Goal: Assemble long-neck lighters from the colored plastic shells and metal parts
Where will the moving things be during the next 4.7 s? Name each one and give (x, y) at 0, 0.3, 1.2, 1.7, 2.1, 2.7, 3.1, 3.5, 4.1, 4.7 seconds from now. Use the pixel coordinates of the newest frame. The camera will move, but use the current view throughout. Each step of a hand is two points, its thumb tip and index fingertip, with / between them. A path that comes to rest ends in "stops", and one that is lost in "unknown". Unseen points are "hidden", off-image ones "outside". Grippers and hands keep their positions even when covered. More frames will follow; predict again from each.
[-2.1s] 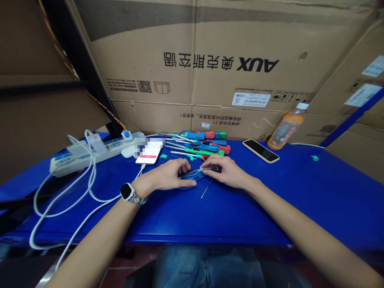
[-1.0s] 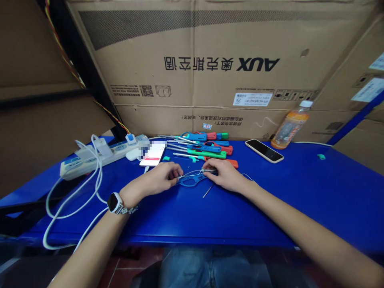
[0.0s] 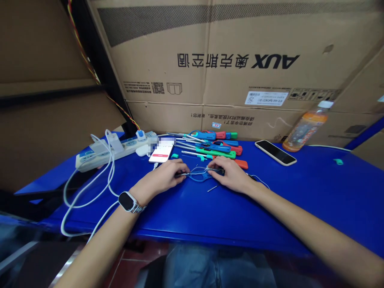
blue lighter shell half with trigger guard: (200, 174) (200, 175) (203, 175) (203, 175) (204, 175) (208, 174) stops
metal lighter neck with wires: (181, 174) (179, 173) (178, 174) (178, 175) (178, 175) (167, 176) (168, 175) (167, 177) stops
left hand: (185, 175)/(189, 174) (186, 175)/(189, 176) (189, 175)/(191, 177) (188, 178)/(185, 179) (187, 176)/(185, 179) (211, 178)/(210, 170) (211, 179)/(210, 173) (206, 174)/(209, 173) (206, 175)/(208, 175) (208, 175)/(214, 174)
right hand: (209, 171)/(208, 170) (209, 171)/(208, 170) (211, 172)/(210, 169) (212, 172)/(210, 170) (213, 169)/(210, 167) (215, 170)/(214, 169) (216, 171)/(214, 170) (215, 171)/(212, 169) (217, 172)/(211, 168) (219, 172)/(210, 168)

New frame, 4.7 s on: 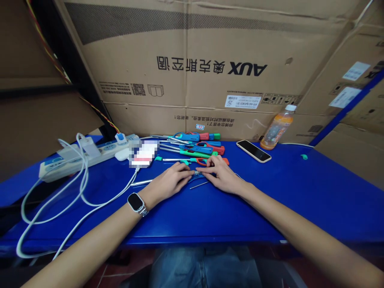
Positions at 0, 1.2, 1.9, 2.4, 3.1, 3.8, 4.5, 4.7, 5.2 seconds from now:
metal lighter neck with wires: (147, 182) (147, 181) (145, 182) (143, 183) (137, 184) hidden hidden hidden hidden
blue lighter shell cover: (203, 150) (198, 156) (186, 164) stops
left hand: (191, 177)/(198, 175) (195, 181)/(200, 175) (195, 183)/(195, 172) (193, 180)/(193, 173) (186, 174)/(189, 176) (184, 175)/(186, 176) stops
right hand: (202, 173)/(194, 169) (206, 182)/(198, 169) (205, 177)/(199, 171) (204, 176)/(200, 170) (192, 176)/(189, 173) (193, 172)/(191, 175) stops

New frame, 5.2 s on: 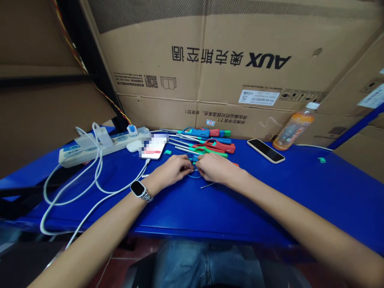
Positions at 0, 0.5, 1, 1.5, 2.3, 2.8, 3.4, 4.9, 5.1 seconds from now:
metal lighter neck with wires: hidden hidden hidden hidden (154, 172) (154, 172) (154, 172) (177, 171) (177, 171)
orange long-neck lighter: hidden hidden hidden hidden (234, 166) (230, 164) (207, 154) (225, 164) (225, 164)
left hand: (192, 170)/(193, 173) (193, 171)/(195, 171) (190, 171)/(193, 174) (191, 170)/(196, 172) (232, 169)/(234, 171) (228, 165)/(228, 167) (205, 162)/(204, 163) (185, 160)/(190, 159) (177, 163)/(186, 165)
right hand: (201, 168)/(200, 171) (206, 168)/(202, 171) (206, 170)/(202, 174) (204, 170)/(199, 171) (245, 177)/(243, 173) (237, 170)/(234, 165) (206, 153)/(203, 156) (216, 167)/(218, 166) (217, 171)/(216, 171)

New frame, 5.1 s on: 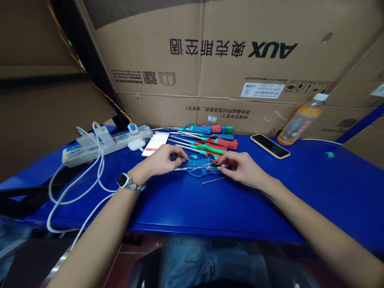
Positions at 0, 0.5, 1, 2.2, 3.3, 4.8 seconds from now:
metal lighter neck with wires: (179, 169) (185, 169) (185, 169) (186, 169) (185, 168) (156, 170)
left hand: (179, 161)/(188, 162) (183, 170)/(188, 168) (186, 171)/(189, 170) (189, 170)/(191, 171) (191, 170)/(193, 167) (200, 171)/(206, 173)
right hand: (220, 168)/(219, 168) (217, 170)/(216, 169) (212, 172)/(211, 170) (211, 171)/(207, 172) (205, 172)/(202, 174) (215, 175)/(209, 178)

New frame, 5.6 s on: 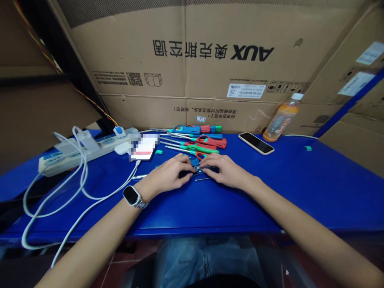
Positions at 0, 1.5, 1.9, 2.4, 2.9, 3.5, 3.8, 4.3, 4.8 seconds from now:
metal lighter neck with wires: (141, 177) (163, 174) (163, 174) (163, 174) (163, 174) (163, 174) (163, 174) (163, 174) hidden
blue lighter shell cover: (194, 161) (177, 164) (178, 156) (182, 162) (187, 163) stops
small green plastic trigger: (184, 157) (184, 157) (183, 152) (183, 146) (182, 146) (191, 155) (193, 157) (190, 157) (192, 166)
left hand: (192, 174)/(198, 173) (171, 167)/(173, 162) (173, 159)/(173, 158) (172, 166)/(174, 166) (178, 152)/(181, 149) (189, 158)/(191, 158) (191, 162)/(191, 162) (187, 154)/(188, 154) (189, 165)/(194, 165)
right hand: (204, 170)/(198, 171) (189, 165)/(186, 161) (189, 156)/(189, 159) (186, 153)/(188, 157) (183, 149)/(183, 149) (193, 158)/(193, 159) (192, 152)/(196, 160) (190, 160)/(191, 159) (190, 168)/(194, 169)

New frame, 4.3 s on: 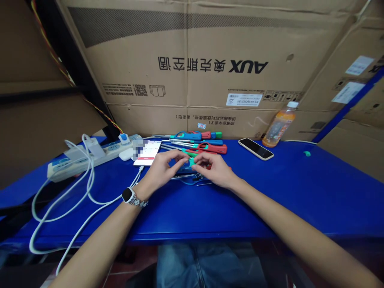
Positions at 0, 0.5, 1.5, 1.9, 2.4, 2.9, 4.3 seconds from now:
small green plastic trigger: (192, 162) (194, 171) (188, 177) (192, 177) (193, 177) (196, 177) (198, 176)
left hand: (189, 160)/(190, 160) (191, 170)/(196, 171) (183, 175)/(188, 177) (187, 175)/(191, 177) (188, 177)/(190, 176) (186, 181)/(188, 184) (189, 174)/(189, 177)
right hand: (192, 166)/(193, 164) (192, 174)/(196, 174) (203, 181)/(202, 185) (204, 182)/(203, 187) (191, 179)/(192, 176) (194, 177)/(195, 180) (197, 177)/(197, 177)

